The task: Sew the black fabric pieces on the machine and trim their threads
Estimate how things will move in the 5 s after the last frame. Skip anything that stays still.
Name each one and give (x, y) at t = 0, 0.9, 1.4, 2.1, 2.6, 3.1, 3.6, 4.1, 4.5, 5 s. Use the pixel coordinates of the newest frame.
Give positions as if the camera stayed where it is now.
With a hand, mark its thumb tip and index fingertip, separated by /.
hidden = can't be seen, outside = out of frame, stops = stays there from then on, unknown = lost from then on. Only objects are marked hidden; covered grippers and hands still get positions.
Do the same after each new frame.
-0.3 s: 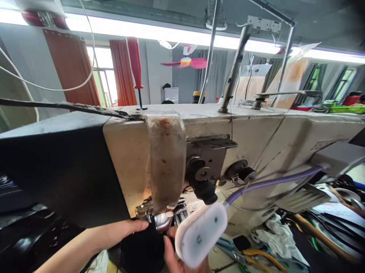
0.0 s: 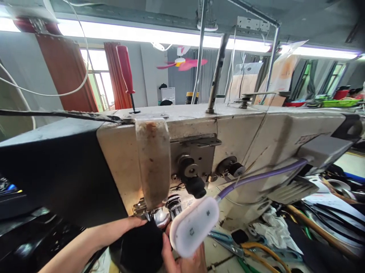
black fabric piece: (141, 247) (145, 248) (143, 243) (144, 244) (145, 251) (147, 248) (147, 247) (148, 245) stops
right hand: (167, 238)/(165, 227) (166, 241)/(166, 238) (165, 226)/(169, 206) (168, 223)/(162, 216) (168, 236)/(157, 222) (165, 234)/(155, 218) (165, 235)/(157, 216) (162, 237)/(157, 216) (162, 243)/(158, 220) unknown

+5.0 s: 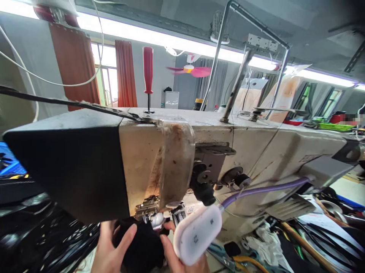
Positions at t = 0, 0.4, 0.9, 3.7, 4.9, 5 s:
black fabric piece: (144, 247) (142, 251) (138, 248) (132, 255) (137, 253) (137, 252)
left hand: (134, 218)/(124, 211) (147, 227)/(141, 212) (146, 226)/(139, 215) unknown

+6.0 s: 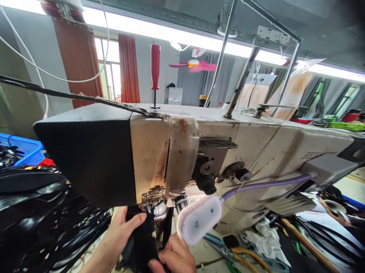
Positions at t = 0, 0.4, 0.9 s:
left hand: (145, 210)/(143, 207) (144, 203)/(142, 203) (142, 208)/(139, 193)
right hand: (157, 259)/(158, 269) (160, 239)/(162, 254) (160, 238)/(158, 241)

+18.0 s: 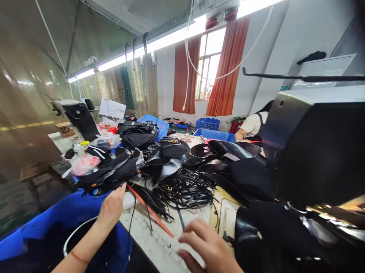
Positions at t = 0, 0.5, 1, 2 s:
bundle of black straps: (148, 199) (136, 187) (135, 184) (134, 182)
left hand: (119, 194)/(126, 184) (130, 186)/(130, 186) (123, 180)/(122, 180) (111, 182)/(119, 170)

